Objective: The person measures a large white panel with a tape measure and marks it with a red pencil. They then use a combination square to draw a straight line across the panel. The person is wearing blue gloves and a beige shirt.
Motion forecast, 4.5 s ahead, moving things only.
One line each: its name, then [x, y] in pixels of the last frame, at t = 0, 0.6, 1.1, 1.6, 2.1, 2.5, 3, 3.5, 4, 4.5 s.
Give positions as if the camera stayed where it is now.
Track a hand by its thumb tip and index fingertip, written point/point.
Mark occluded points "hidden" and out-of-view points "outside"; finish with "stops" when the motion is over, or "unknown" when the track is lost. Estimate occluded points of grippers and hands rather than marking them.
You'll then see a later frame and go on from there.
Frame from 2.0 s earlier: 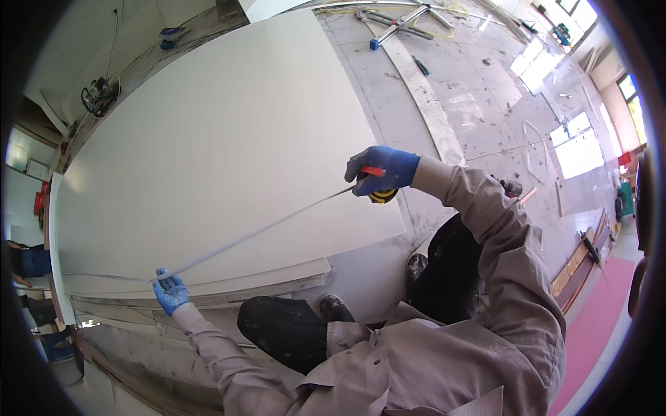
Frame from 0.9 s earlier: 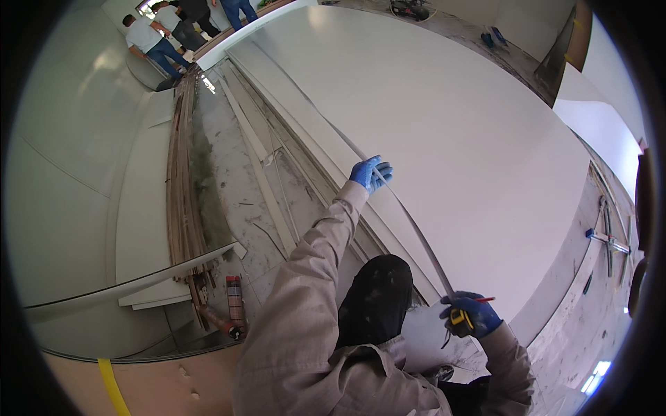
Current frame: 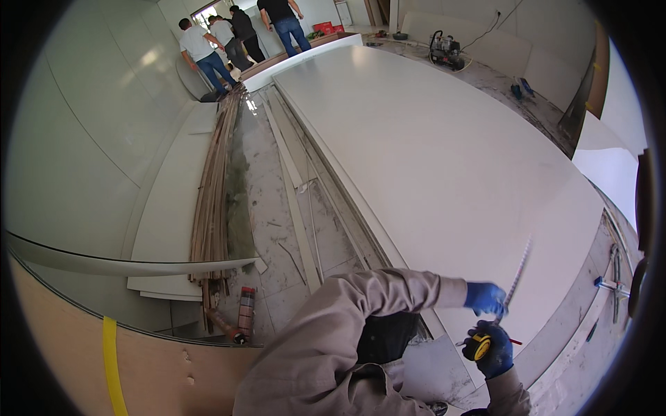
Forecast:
yellow and black tape measure: [478, 346] [490, 320] [464, 279] [450, 267] [459, 273] [473, 299] stops
red pencil: [505, 339] [559, 364] [540, 405] [521, 394] [514, 374] [515, 374] [537, 379] [564, 376] [523, 348] [532, 346]
left hand: [498, 310]/[500, 312] [480, 326]/[492, 318] [464, 285]/[464, 282] [449, 275]/[454, 270] [453, 280]/[464, 275] [474, 303]/[481, 308] stops
right hand: [491, 328]/[482, 326] [556, 340]/[554, 333] [531, 393]/[524, 394] [516, 383]/[512, 383] [507, 366]/[508, 364] [507, 366]/[509, 364] [534, 363]/[529, 361] [560, 364]/[557, 361] [513, 339]/[510, 341] [523, 336]/[519, 337]

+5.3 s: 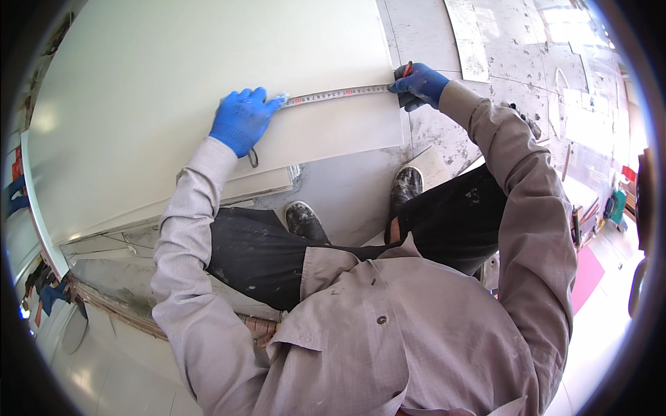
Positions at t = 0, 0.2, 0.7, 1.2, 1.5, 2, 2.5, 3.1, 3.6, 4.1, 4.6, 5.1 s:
yellow and black tape measure: [256, 107] [285, 104] [294, 98] [293, 97] [293, 97] [293, 97] [295, 101] [316, 93] [454, 105] hidden hidden hidden
red pencil: [407, 71] [407, 71] [404, 68] [405, 65] [405, 68] [432, 61] [495, 219] [427, 238] [467, 263] hidden hidden hidden
left hand: [264, 111]/[282, 99] [290, 107]/[311, 97] [296, 101]/[318, 89] [296, 98]/[319, 89] [295, 99]/[317, 90] [296, 101]/[319, 90] [294, 111]/[318, 98] [316, 106]/[322, 100] [460, 88]/[424, 52] unknown
right hand: [390, 87]/[390, 88] [390, 86]/[389, 88] [389, 84]/[389, 88] [390, 82]/[387, 86] [392, 84]/[387, 86] [422, 74]/[413, 69] [497, 176]/[496, 147] [503, 225]/[500, 206] [561, 262]/[549, 249] unknown

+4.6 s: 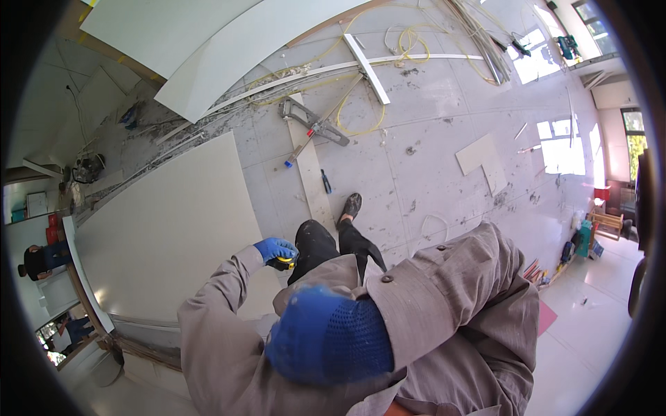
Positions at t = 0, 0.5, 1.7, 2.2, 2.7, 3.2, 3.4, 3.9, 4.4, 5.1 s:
yellow and black tape measure: [283, 262] [327, 184] [319, 170] stops
red pencil: [363, 341] [492, 198] stops
metal T-square with red clamp: [315, 124] [315, 124] [323, 129] [313, 100] outside [449, 95] [459, 116] [460, 122] [496, 138] [523, 179]
left hand: [292, 252]/[295, 251] [331, 181]/[328, 177] [335, 150]/[329, 157] [337, 100]/[325, 97] [347, 99]/[312, 92] [467, 209]/[434, 195] [473, 219]/[448, 211] [452, 217]/[432, 206] [366, 231]/[366, 208] [463, 178]/[466, 168]
right hand: [311, 351]/[299, 337] [322, 83]/[317, 86] [336, 116]/[333, 117] [343, 93]/[334, 89] [334, 53]/[326, 41] [486, 76]/[467, 61] [490, 101]/[474, 96] [499, 108]/[484, 102] [508, 139]/[495, 142] [534, 182]/[521, 181]

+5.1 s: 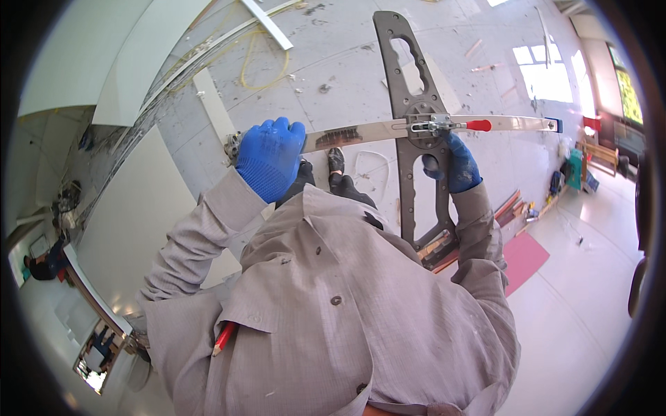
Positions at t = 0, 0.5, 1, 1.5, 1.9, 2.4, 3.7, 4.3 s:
metal T-square with red clamp: [425, 127] [425, 139] [417, 140] [407, 142] [408, 144] [405, 143] [405, 139] [406, 135]
left hand: [294, 154]/[292, 142] [333, 135]/[336, 120] [353, 134]/[354, 121] [379, 147]/[378, 131] [380, 149]/[380, 134] [380, 148]/[375, 135] [375, 151]/[374, 131] [375, 153]/[373, 131]
right hand: [446, 131]/[424, 130] [458, 136]/[427, 130] [440, 137]/[420, 139] [431, 141]/[414, 141] [433, 139]/[412, 139] [430, 140]/[408, 141] [430, 138]/[415, 133] [432, 129]/[417, 128]

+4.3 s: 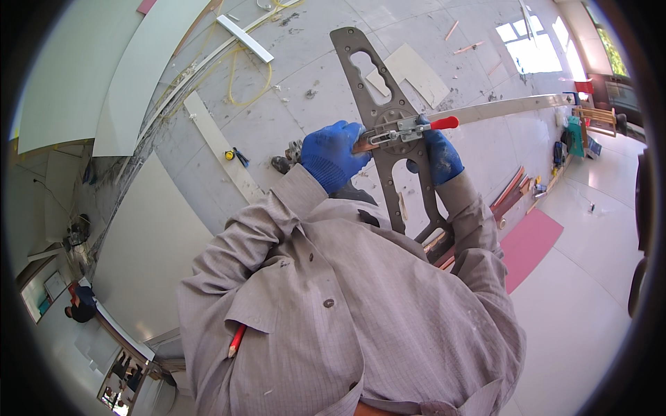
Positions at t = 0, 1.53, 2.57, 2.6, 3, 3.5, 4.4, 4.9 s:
metal T-square with red clamp: [396, 131] [229, 309] [192, 320] [195, 320] [247, 334] [285, 312] [288, 282] [288, 280]
left hand: [366, 155]/[361, 133] [215, 310]/[202, 308] [217, 359]/[211, 354] [218, 359]/[211, 354] [226, 360]/[222, 351] [232, 339]/[227, 330] [224, 274]/[213, 262] [224, 276]/[214, 262]
right hand: [422, 121]/[407, 122] [214, 291]/[212, 284] [185, 318]/[189, 316] [188, 318]/[192, 316] [246, 332]/[246, 330] [288, 308]/[289, 307] [293, 278]/[293, 278] [293, 277]/[293, 277]

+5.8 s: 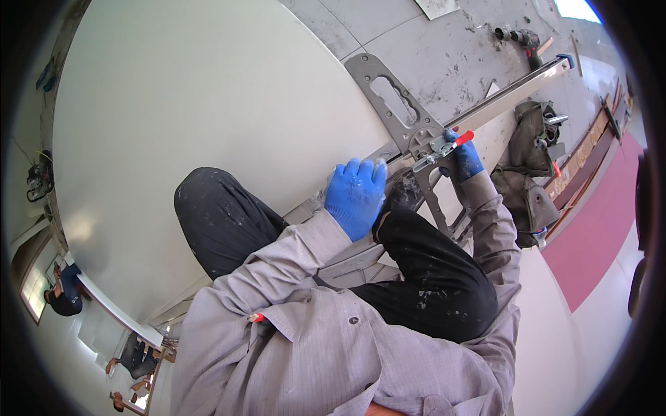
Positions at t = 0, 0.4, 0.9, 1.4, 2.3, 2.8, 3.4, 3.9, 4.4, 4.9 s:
metal T-square with red clamp: [426, 146] [430, 142] [423, 132] [424, 133] [413, 136] [407, 125] [413, 133] [391, 98] [320, 26] [331, 41]
left hand: [381, 197]/[381, 163] [373, 195]/[370, 178] [361, 190]/[356, 175] [383, 206]/[384, 169] [426, 126]/[423, 81] [422, 98]/[392, 91] [420, 96]/[391, 85] [386, 56]/[364, 47] [328, 2]/[311, 9] [172, 108]/[154, 105]
right hand: [448, 133]/[442, 139] [449, 127]/[443, 135] [442, 115]/[437, 124] [444, 110]/[438, 123] [430, 108]/[422, 120] [454, 182]/[449, 178] [476, 200]/[470, 195] [465, 166]/[457, 166] [417, 98]/[414, 102] [421, 98]/[419, 102]

